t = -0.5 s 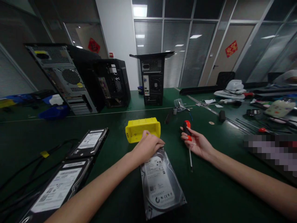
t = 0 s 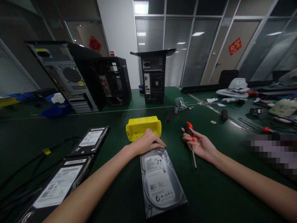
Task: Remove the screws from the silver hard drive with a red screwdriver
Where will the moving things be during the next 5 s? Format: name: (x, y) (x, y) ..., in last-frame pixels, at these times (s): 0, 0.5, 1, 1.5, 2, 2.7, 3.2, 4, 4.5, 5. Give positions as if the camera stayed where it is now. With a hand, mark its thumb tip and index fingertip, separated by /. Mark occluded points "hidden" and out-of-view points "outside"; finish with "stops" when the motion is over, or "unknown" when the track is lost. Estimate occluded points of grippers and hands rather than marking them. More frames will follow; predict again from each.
left hand: (164, 146)/(167, 149) (164, 147)/(166, 150) (165, 148)/(166, 152) (170, 151)/(166, 148) (170, 155)/(167, 152) (157, 139)/(159, 140) (139, 143)/(137, 143) (138, 151)/(141, 146) (139, 152)/(142, 144) (140, 151)/(140, 139)

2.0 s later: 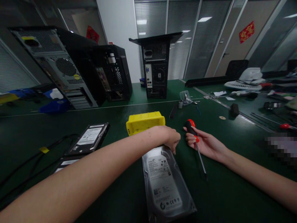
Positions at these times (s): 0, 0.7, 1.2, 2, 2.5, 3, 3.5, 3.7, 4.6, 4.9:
left hand: (176, 156)/(172, 151) (161, 139)/(163, 140) (141, 144)/(139, 144) (140, 152)/(143, 145) (141, 153)/(144, 143) (143, 151)/(142, 138) (142, 152)/(142, 139) (141, 152)/(143, 140) stops

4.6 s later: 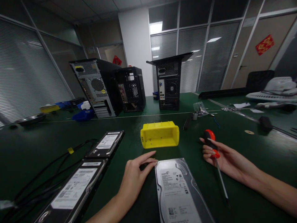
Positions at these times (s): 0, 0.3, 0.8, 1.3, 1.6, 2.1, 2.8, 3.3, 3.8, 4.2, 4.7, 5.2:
left hand: (156, 162)/(157, 152) (155, 160)/(157, 151) (155, 162)/(157, 157) (154, 162)/(157, 156) (155, 162)/(158, 157) (154, 161)/(157, 153) (156, 161)/(157, 151) (156, 161)/(158, 157) (153, 158)/(153, 149) (152, 162)/(154, 152) (153, 161)/(156, 153) (154, 162)/(157, 161)

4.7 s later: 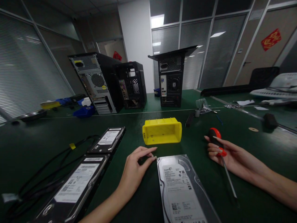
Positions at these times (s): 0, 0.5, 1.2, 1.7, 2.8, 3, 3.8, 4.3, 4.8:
small metal screw: (153, 155) (158, 159) (159, 157) hidden (162, 159) stops
left hand: (155, 157)/(158, 149) (157, 158)/(159, 157) (157, 156)/(158, 159) (147, 146)/(146, 162) (162, 159)/(161, 157) (158, 158)/(160, 155) (156, 159)/(161, 157) (161, 156)/(163, 158) (160, 155)/(162, 158)

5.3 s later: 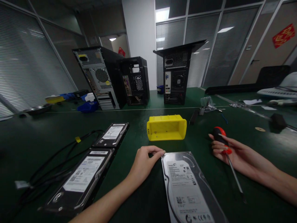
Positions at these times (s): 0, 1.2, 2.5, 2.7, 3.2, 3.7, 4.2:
red and black screwdriver: (226, 149) (163, 118) (162, 119) (162, 119) (161, 118) (166, 118) (162, 118)
left hand: (164, 151)/(167, 154) (161, 149)/(166, 153) (157, 146)/(163, 152) (157, 146)/(163, 152) (157, 146)/(163, 152) (156, 146)/(161, 145) (158, 149)/(162, 147)
right hand: (221, 140)/(210, 134) (159, 113)/(155, 104) (152, 124)/(155, 113) (156, 119)/(151, 112) (154, 125)/(162, 89) (158, 118)/(167, 90) (154, 102)/(159, 95)

